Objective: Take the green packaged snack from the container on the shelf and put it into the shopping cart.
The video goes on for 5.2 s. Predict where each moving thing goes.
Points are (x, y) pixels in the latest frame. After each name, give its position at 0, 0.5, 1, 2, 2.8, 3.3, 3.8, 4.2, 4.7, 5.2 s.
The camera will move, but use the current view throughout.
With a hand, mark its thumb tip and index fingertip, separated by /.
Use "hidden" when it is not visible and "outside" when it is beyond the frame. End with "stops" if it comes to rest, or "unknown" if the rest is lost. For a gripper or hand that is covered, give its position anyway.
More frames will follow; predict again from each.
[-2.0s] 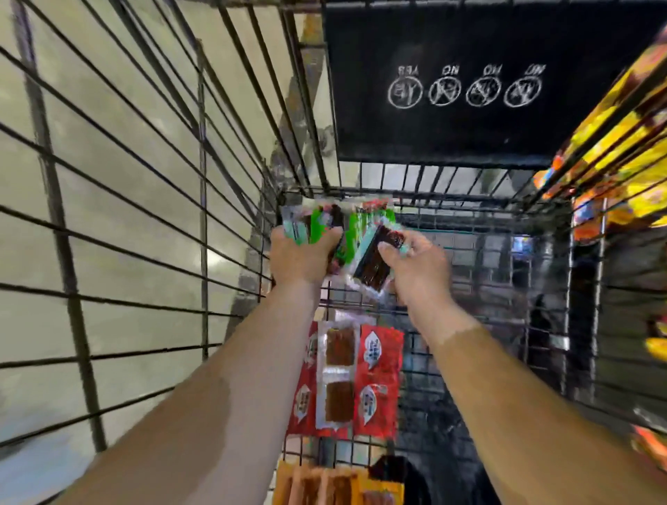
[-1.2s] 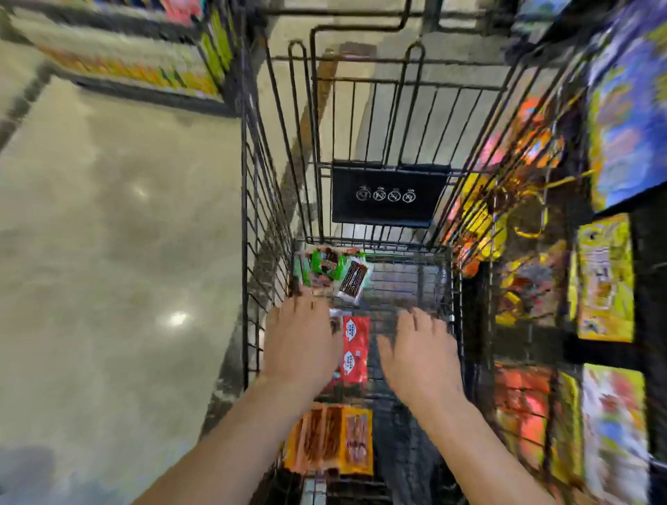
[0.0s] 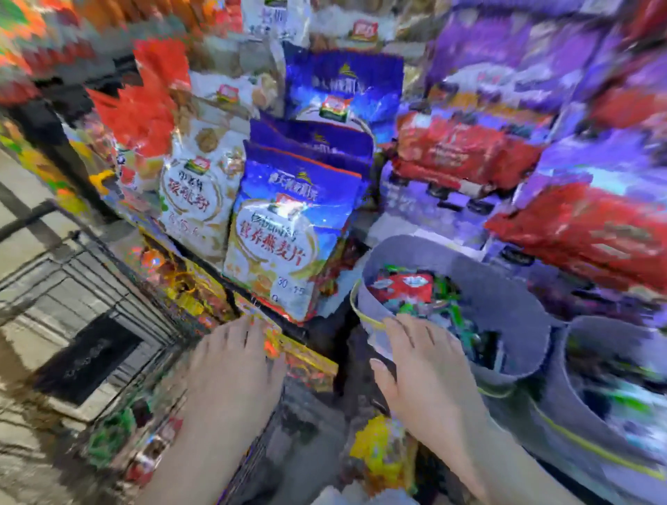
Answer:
bunch of green snack packets: hidden hidden hidden (399, 228) (425, 267) (410, 253) (404, 251) (418, 250) (401, 247) (400, 247)
left hand: (279, 362)/(256, 328) (389, 262)/(372, 234) (392, 255)/(386, 242) (400, 234)/(400, 224) (434, 263)/(437, 255) (411, 250)/(418, 237) (408, 247)/(415, 236) (425, 248)/(426, 240) (410, 244)/(413, 232) (408, 244)/(410, 232)
right hand: (371, 361)/(386, 322) (450, 314)/(453, 297) (415, 324)/(422, 319) (426, 326)/(433, 313) (454, 265)/(456, 261) (450, 329)/(465, 319) (471, 292)/(478, 287) (436, 260)/(442, 264) (433, 319)/(451, 309) (442, 322)/(446, 313)

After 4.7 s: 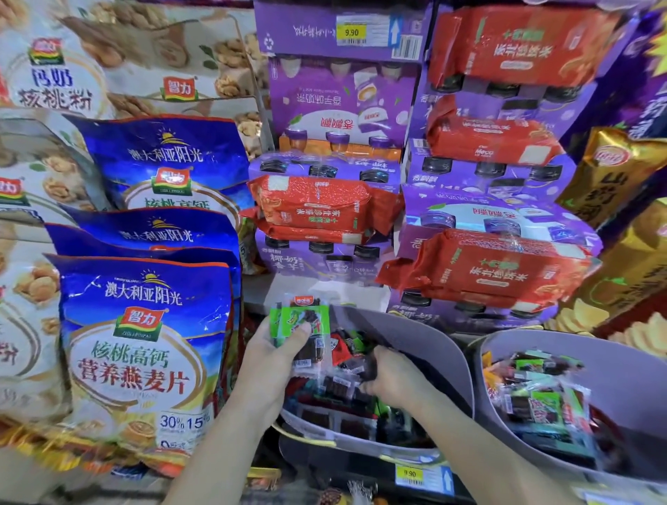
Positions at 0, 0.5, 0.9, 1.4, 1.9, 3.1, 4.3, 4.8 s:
bunch of green snack packets: (301, 333) (300, 332) (300, 333) (301, 332) (309, 335) (316, 341) (296, 332) (248, 384)
bunch of green and dark snack packets: hidden hidden hidden hidden hidden hidden (389, 366) (360, 364)
left hand: (311, 326)/(309, 310) (309, 326)/(306, 310) (310, 326)/(309, 310) (310, 326)/(306, 309) (318, 328)/(316, 312) (324, 347)/(312, 317) (304, 335)/(293, 311) (257, 390)/(240, 360)
right hand: (361, 385)/(375, 367) (371, 384)/(371, 373) (367, 394)/(370, 379) (370, 374)/(370, 374) (402, 347)/(394, 339) (399, 381)/(414, 379) (387, 371)/(400, 363) (362, 364)/(356, 344)

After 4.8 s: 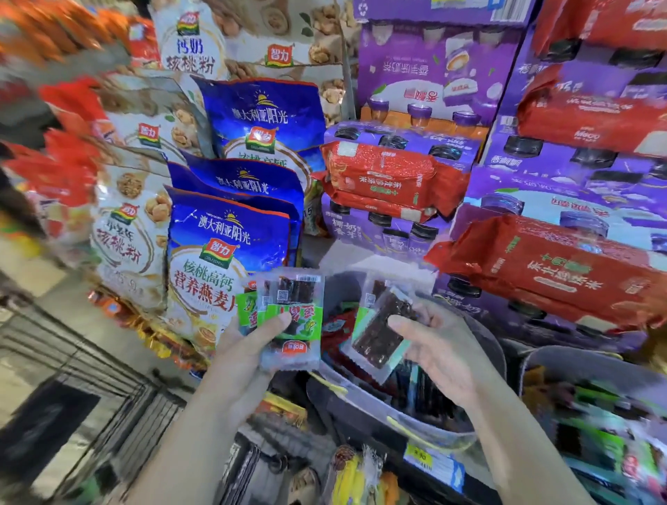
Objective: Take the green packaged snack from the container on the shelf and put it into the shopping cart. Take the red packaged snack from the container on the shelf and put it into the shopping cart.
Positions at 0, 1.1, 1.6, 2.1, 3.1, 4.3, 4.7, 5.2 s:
bunch of green snack packets: (283, 318) hidden outside (42, 501) (87, 488) (87, 488) (87, 488) hidden
bunch of green and dark snack packets: (384, 328) outside (36, 431) (85, 449) (95, 451) hidden hidden hidden
right hand: (384, 327)/(385, 311) outside/(10, 462) (27, 426)/(45, 417) (84, 447)/(88, 443) (106, 456)/(119, 434) (213, 491)/(238, 429) (369, 359)/(386, 326) (389, 335)/(395, 337)

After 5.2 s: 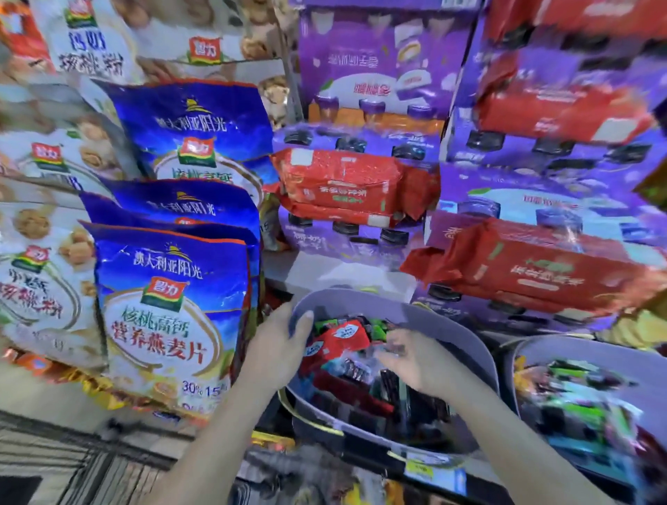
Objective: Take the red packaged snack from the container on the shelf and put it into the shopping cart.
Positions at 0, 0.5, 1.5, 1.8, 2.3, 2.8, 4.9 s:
red snack packet: (336, 344) (329, 347) (345, 328) (331, 316) (297, 320) (300, 319) outside
red snack packet with clear back: (352, 394) (352, 394) (352, 394) (352, 394) (349, 392) (370, 338) outside
left hand: (308, 311)/(309, 306) (302, 312)/(302, 316) (311, 313)/(306, 296) (332, 309)/(326, 289) (299, 301)/(303, 299) (300, 291)/(307, 291) outside
right hand: (374, 352)/(380, 351) (357, 338)/(365, 352) (369, 318)/(370, 322) (361, 290)/(364, 291) (365, 396)/(368, 385) (375, 339)/(379, 338) outside

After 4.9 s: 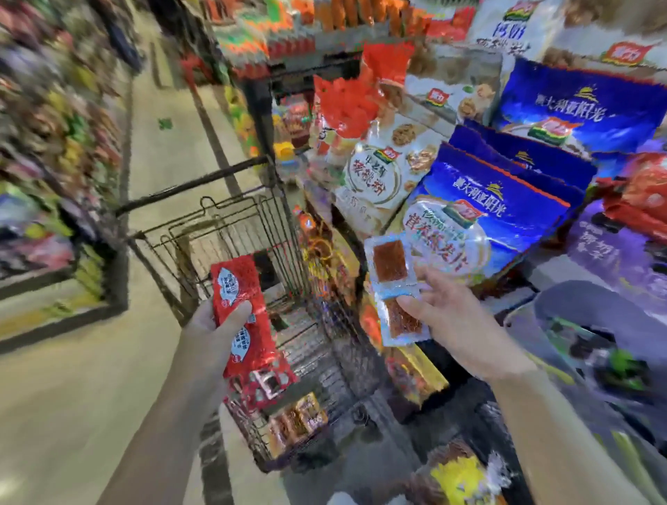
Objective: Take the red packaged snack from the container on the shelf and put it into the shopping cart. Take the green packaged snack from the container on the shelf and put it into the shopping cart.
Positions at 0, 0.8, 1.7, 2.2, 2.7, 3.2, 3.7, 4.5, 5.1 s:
red snack packet: (240, 312) (228, 347) (263, 373) (274, 369) (274, 369) hidden hidden hidden hidden
red snack packet with clear back: (396, 288) (280, 322) (284, 368) (291, 367) (291, 367) hidden hidden hidden hidden
bunch of green snack packets: hidden hidden hidden hidden hidden hidden hidden (565, 377) (616, 305)
left hand: (247, 301)/(243, 298) (235, 339)/(231, 340) (270, 374)/(257, 378) (267, 373)/(255, 379) (247, 389)/(237, 380) (345, 322)/(328, 291) (557, 325)/(543, 295) (569, 296)/(578, 277) (621, 292)/(607, 302)
right hand: (396, 299)/(393, 272) (283, 327)/(275, 314) (288, 370)/(283, 364) (295, 367)/(296, 360) (298, 384)/(308, 360) (423, 343)/(441, 317) (663, 393)/outside (583, 383)/(605, 394) (644, 310)/(644, 302)

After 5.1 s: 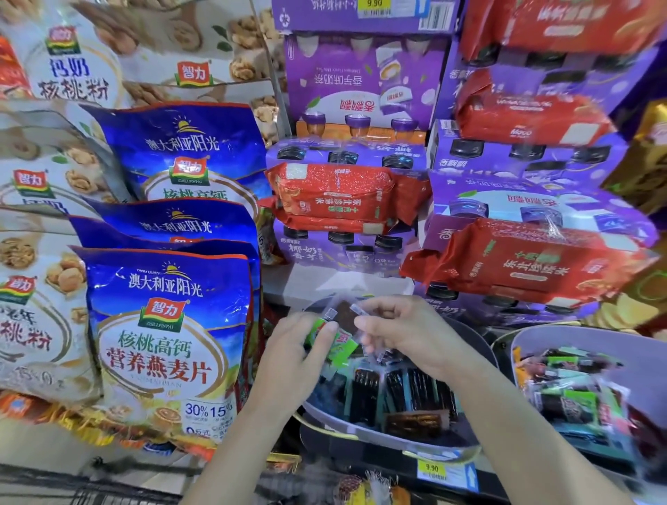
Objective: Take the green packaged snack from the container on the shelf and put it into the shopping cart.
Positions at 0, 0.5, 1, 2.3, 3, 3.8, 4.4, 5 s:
bunch of green snack packets: (338, 333) (280, 313) (280, 319) (282, 319) (288, 321) (302, 330) (295, 331) (329, 343)
left hand: (332, 322)/(332, 331) (270, 305)/(282, 322) (271, 308)/(280, 321) (285, 318)/(278, 309) (292, 319)/(285, 308) (325, 327)/(305, 308) (313, 328)/(293, 308) (325, 314)/(300, 286)
right hand: (356, 323)/(352, 314) (348, 351)/(341, 324) (359, 351)/(367, 351) (362, 370)/(356, 374) (393, 327)/(386, 333) (355, 335)/(353, 339) (371, 385)/(368, 365) (362, 332)/(354, 311)

